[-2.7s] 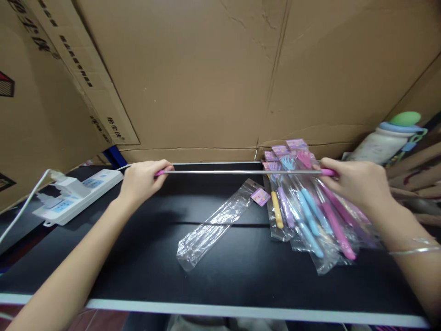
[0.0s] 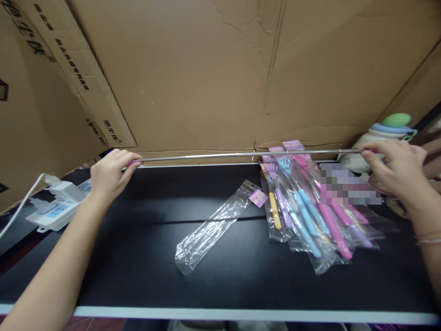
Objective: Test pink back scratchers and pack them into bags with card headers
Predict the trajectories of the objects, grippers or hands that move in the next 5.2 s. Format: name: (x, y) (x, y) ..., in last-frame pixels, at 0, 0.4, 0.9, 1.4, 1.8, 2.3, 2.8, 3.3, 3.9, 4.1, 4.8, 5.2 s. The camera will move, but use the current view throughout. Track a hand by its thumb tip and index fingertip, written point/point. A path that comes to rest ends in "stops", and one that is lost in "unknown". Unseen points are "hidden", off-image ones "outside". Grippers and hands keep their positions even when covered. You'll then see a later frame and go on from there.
pink telescopic back scratcher: (265, 154) (255, 166) (254, 200) (255, 201) (253, 163) (260, 156) (266, 157) (272, 170) (260, 205) (263, 217) (264, 206) (296, 178)
left hand: (142, 161)/(141, 162) (166, 171)/(163, 173) (217, 201)/(209, 205) (220, 201)/(214, 200) (170, 164)/(162, 166) (132, 158)/(129, 159) (139, 158)/(138, 156) (169, 176)/(166, 175) (221, 206)/(211, 207) (231, 218)/(221, 219) (216, 214)/(219, 202) (219, 244)/(219, 224)
right hand: (354, 151)/(358, 149) (320, 164)/(321, 165) (263, 201)/(271, 203) (264, 203)/(266, 198) (317, 165)/(317, 161) (364, 155)/(359, 160) (380, 153)/(370, 161) (345, 159)/(345, 169) (264, 202)/(269, 205) (253, 215)/(260, 215) (263, 206)/(262, 204) (292, 180)/(293, 179)

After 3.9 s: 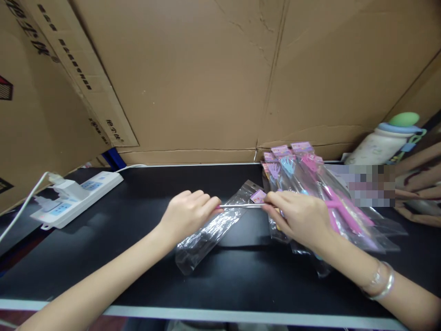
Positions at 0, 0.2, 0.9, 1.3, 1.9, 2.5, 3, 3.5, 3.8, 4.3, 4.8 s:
pink telescopic back scratcher: (262, 206) (264, 217) (265, 207) (298, 179) (293, 183) (292, 187) (291, 188) (289, 192) stops
clear plastic bag: (216, 227) (216, 227) (216, 227) (219, 220) (209, 206) (211, 207) (215, 208) (222, 200) (222, 205) (222, 196) (218, 189)
left hand: (221, 207)/(211, 207) (232, 219)/(222, 219) (217, 215)/(220, 202) (220, 245)/(220, 224) (208, 214)/(211, 201) (204, 246)/(219, 217) (217, 248)/(225, 216) (219, 232)/(215, 226) (215, 242)/(217, 231) (217, 226)/(214, 226) (207, 207)/(212, 212)
right hand: (265, 203)/(271, 206) (255, 216)/(261, 216) (264, 206)/(264, 204) (294, 180)/(296, 179) (287, 186)/(286, 182) (287, 189)/(288, 182) (282, 191)/(283, 184) (281, 192)/(283, 187) (280, 194)/(280, 189) stops

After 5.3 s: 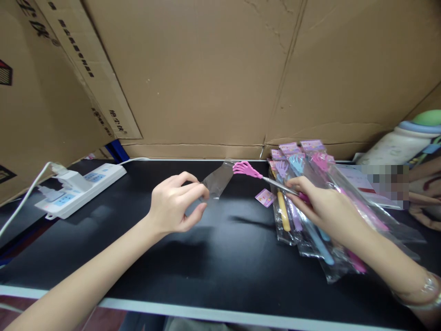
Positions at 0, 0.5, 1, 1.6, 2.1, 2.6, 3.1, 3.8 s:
pink telescopic back scratcher: (298, 193) (297, 193) (297, 196) (291, 214) (284, 241) (272, 255) (285, 261) (278, 261)
clear plastic bag: (220, 179) (222, 173) (225, 173) (232, 182) (234, 185) (236, 185) (243, 190) (216, 186)
left hand: (204, 199)/(204, 199) (192, 180)/(198, 178) (190, 179)/(199, 176) (214, 205)/(218, 203) (218, 208)/(221, 210) (218, 205)/(222, 205) (209, 206)/(221, 204) (209, 210)/(219, 207)
right hand: (289, 195)/(289, 190) (288, 195)/(289, 189) (287, 197)/(286, 190) (284, 216)/(280, 212) (278, 242)/(279, 242) (268, 253)/(260, 245) (282, 265)/(270, 246) (276, 264)/(262, 247)

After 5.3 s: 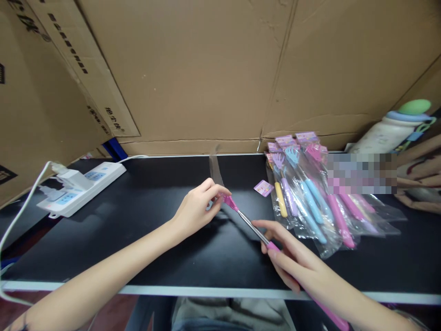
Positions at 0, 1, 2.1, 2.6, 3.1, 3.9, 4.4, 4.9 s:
pink telescopic back scratcher: (269, 245) (253, 211) (228, 204) (220, 196) (206, 202) stops
clear plastic bag: (218, 182) (205, 186) (201, 199) (201, 198) (204, 202) stops
left hand: (218, 199)/(229, 196) (221, 211)/(228, 186) (226, 211)/(226, 194) (220, 199)/(220, 187) (226, 208)/(226, 195) (224, 209)/(226, 197) stops
right hand: (267, 241)/(254, 223) (255, 215)/(246, 204) (264, 196)/(258, 194) (266, 189)/(261, 188) (251, 202)/(247, 203) (254, 200)/(252, 207) stops

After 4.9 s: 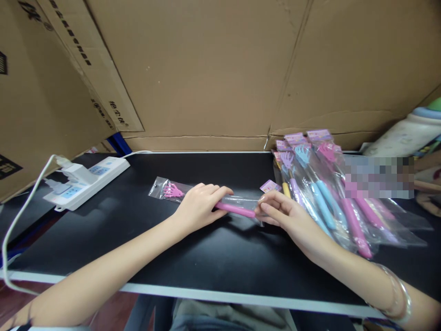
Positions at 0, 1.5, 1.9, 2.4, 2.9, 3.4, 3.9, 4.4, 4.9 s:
pink telescopic back scratcher: (210, 203) (212, 200) (214, 207) (212, 211) (206, 212) (205, 209) (206, 209) (208, 212) (214, 215)
clear plastic bag: (208, 201) (208, 199) (211, 204) (207, 208) (200, 212) (201, 211) (201, 211) (204, 212) (209, 213)
left hand: (226, 207)/(229, 195) (228, 205)/(227, 201) (231, 213)/(228, 206) (232, 218)/(230, 204) (229, 217)/(226, 212) (229, 212)/(227, 207) (230, 212)/(228, 206) (234, 221)/(229, 213) (239, 225)/(238, 214)
right hand: (259, 203)/(260, 206) (265, 212)/(261, 215) (266, 209)/(264, 211) (265, 201)/(266, 201) (262, 201)/(263, 202) (262, 202)/(263, 204) (262, 203)/(262, 204) (264, 200)/(264, 203) (259, 202)/(258, 201)

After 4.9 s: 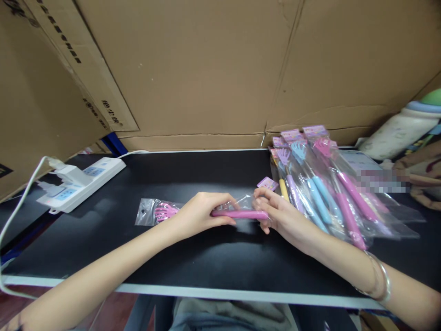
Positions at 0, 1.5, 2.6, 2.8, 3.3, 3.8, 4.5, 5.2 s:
left hand: (236, 222)/(235, 212) (234, 214)/(239, 204) (232, 209)/(231, 202) (232, 210)/(231, 203) (231, 209)/(231, 202) (230, 211)/(230, 203) (229, 210)/(232, 203) (228, 209)/(234, 203)
right hand: (255, 199)/(254, 198) (266, 194)/(259, 202) (261, 195)/(264, 197) (262, 196)/(262, 198) (261, 197)/(261, 195) (257, 202)/(258, 197) (256, 198)/(261, 198) (253, 204)/(245, 203)

